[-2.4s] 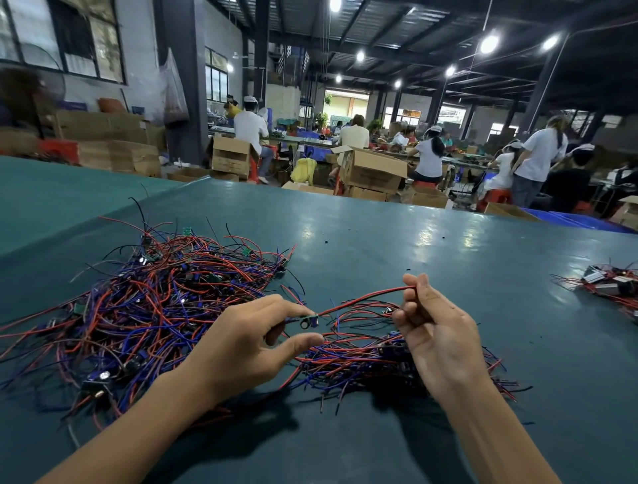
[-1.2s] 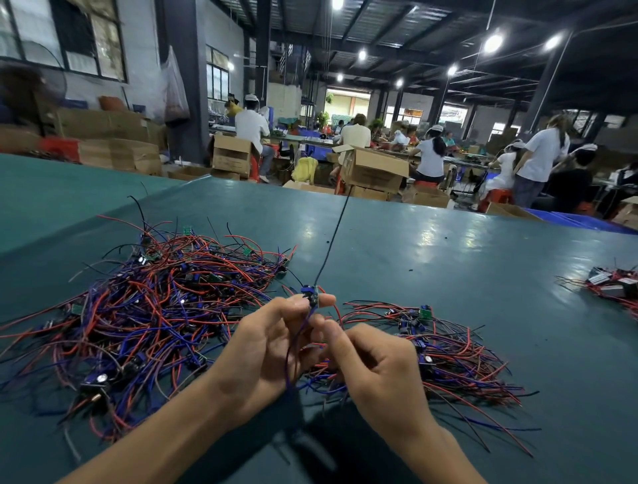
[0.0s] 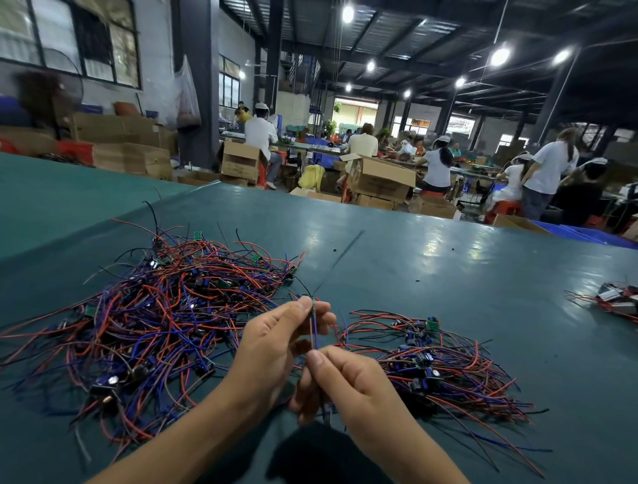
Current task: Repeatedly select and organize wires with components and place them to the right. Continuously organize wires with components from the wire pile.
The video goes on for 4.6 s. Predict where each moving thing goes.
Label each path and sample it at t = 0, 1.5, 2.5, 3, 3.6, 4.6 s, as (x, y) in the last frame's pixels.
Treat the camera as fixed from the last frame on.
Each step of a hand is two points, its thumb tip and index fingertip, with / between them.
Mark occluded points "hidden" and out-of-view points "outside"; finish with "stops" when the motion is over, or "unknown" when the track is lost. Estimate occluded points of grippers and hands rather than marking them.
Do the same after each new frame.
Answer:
small circuit board with wires: (312, 307) (335, 322) (341, 312) (339, 308) (352, 333) hidden
left hand: (304, 302)/(328, 310) (330, 324)/(347, 344) (319, 316)/(325, 335) (312, 314)/(313, 321) (333, 336)/(332, 347) (232, 302)/(234, 283)
right hand: (310, 352)/(305, 388) (373, 312)/(355, 310) (374, 316)/(362, 315) (382, 314)/(364, 309) (395, 303)/(384, 311) (471, 307)/(506, 296)

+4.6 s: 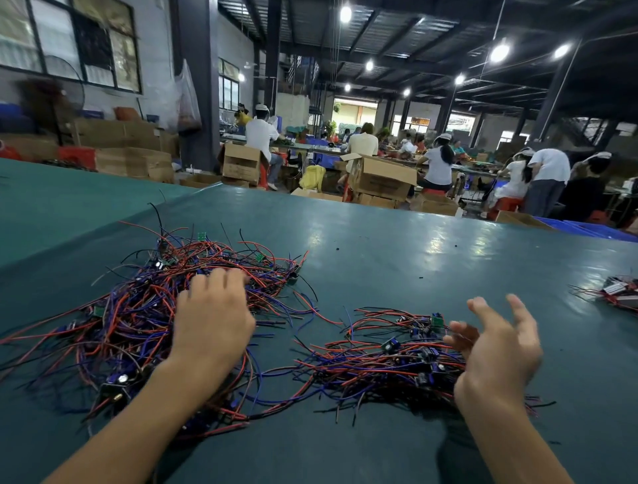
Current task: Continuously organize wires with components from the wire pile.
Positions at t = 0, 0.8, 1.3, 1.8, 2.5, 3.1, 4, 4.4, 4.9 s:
small circuit board with wires: hidden hidden hidden (320, 314) (304, 309) (314, 320) (339, 329) (343, 332) (395, 306)
left hand: (238, 301)/(239, 283) (222, 310)/(209, 319) (245, 267)/(233, 274) (326, 317)/(326, 295) (307, 310)/(300, 301) (322, 322)/(314, 307) (329, 337)/(326, 327) (331, 335)/(327, 332) (311, 315)/(308, 314)
right hand: (476, 303)/(511, 291) (334, 353)/(329, 346) (331, 355)/(327, 348) (333, 338)/(330, 319) (381, 309)/(365, 311) (425, 298)/(395, 299) (347, 333)/(338, 327) (348, 332)/(342, 338) (397, 305)/(389, 311)

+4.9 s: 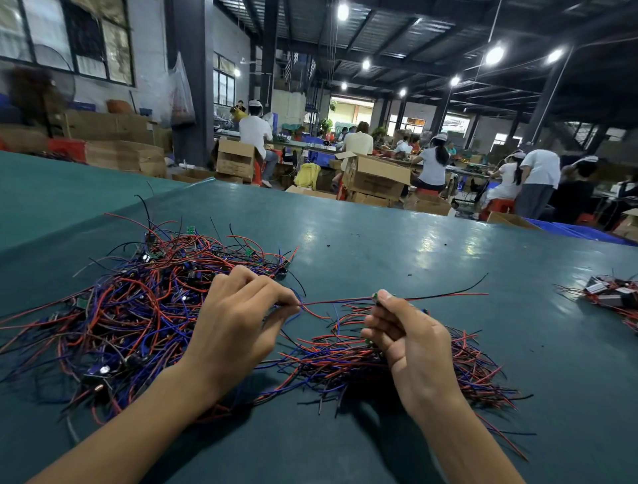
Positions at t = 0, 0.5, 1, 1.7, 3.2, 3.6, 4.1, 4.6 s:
small circuit board with wires: (377, 298) (372, 297) (366, 296) (338, 333) (335, 314) (396, 319) hidden hidden
left hand: (295, 307)/(291, 305) (272, 301)/(272, 297) (264, 307)/(270, 304) (326, 322)/(339, 323) (315, 313)/(313, 310) (310, 317)/(315, 321) (293, 311)/(298, 297) (224, 296)/(213, 300)
right hand: (379, 298)/(371, 304) (375, 299)/(367, 302) (371, 299)/(357, 298) (333, 315)/(315, 335) (362, 313)/(360, 300) (419, 323)/(409, 314) (422, 321)/(406, 303) (304, 363)/(294, 369)

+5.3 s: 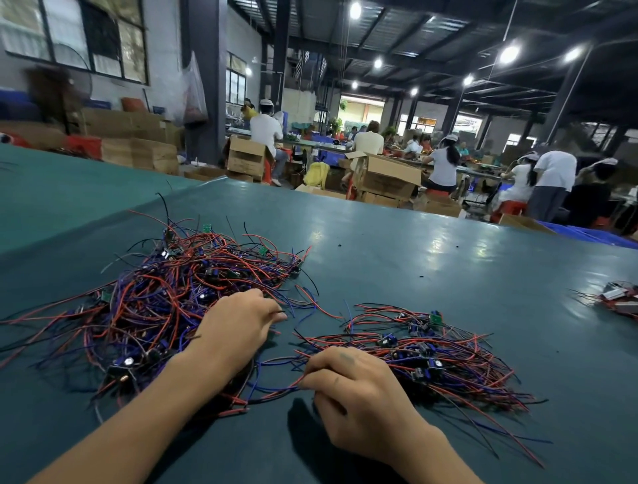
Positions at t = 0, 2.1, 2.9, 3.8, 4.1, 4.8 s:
small circuit board with wires: hidden (354, 309) (336, 318) (325, 313) (334, 324) (324, 321)
left hand: (289, 311)/(282, 312) (348, 324)/(348, 284) (337, 322)/(346, 289) (332, 316)/(343, 295) (342, 333)/(351, 308) (332, 321)/(322, 327)
right hand: (317, 374)/(305, 379) (357, 317)/(347, 307) (355, 329)/(344, 316) (348, 342)/(340, 299) (350, 325)/(334, 315) (396, 298)/(382, 296)

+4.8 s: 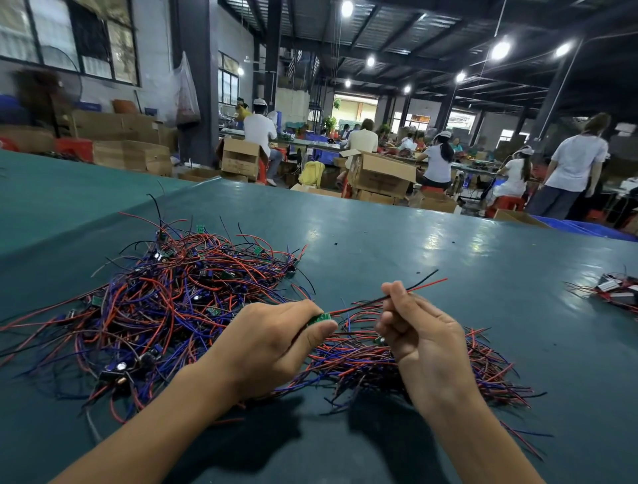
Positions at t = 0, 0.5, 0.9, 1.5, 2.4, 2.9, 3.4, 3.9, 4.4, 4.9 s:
small circuit board with wires: (320, 319) (328, 321) (333, 320) (344, 317) (410, 298) (414, 296) (348, 337) (338, 355) (326, 362) (328, 327)
left hand: (327, 319)/(318, 325) (324, 313)/(311, 338) (338, 332)/(333, 315) (339, 323)/(334, 340) (359, 382)/(349, 388) (371, 393)/(347, 401) (346, 307)/(350, 341) (355, 331)/(369, 344) (351, 341)/(352, 350) (310, 279)/(321, 291)
right hand: (392, 294)/(378, 292) (422, 283)/(405, 281) (432, 280)/(411, 278) (355, 313)/(341, 317) (414, 285)/(401, 299) (418, 278)/(404, 293) (341, 312)/(331, 342) (327, 346)/(323, 380) (321, 379)/(302, 370) (333, 342)/(312, 357)

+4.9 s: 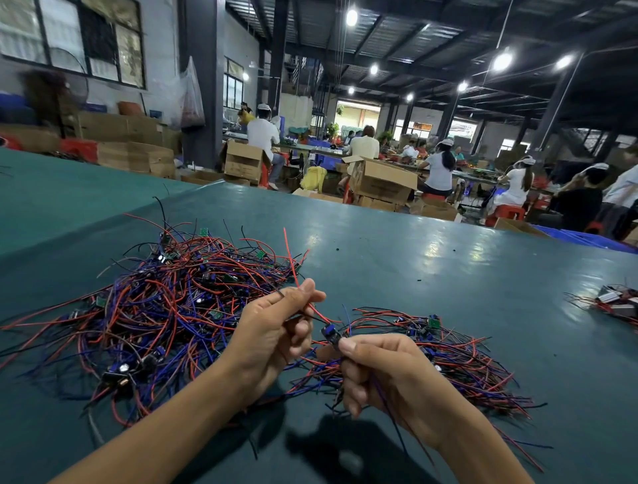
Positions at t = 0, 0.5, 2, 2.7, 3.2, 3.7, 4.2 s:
small circuit board with wires: (332, 334) (336, 328) (419, 342) hidden hidden hidden hidden
small circuit board with wires: hidden hidden hidden hidden hidden (253, 271) (327, 297)
left hand: (314, 286)/(325, 298) (321, 300)/(328, 292) (325, 330)/(322, 332) (247, 309)/(234, 309) (254, 309)/(235, 308) (259, 274)/(252, 269) (317, 291)/(312, 319)
right hand: (336, 350)/(315, 364) (344, 332)/(327, 359) (430, 338)/(433, 343) (378, 332)/(367, 322) (375, 334)/(362, 324) (368, 342)/(355, 336) (344, 341)/(343, 311)

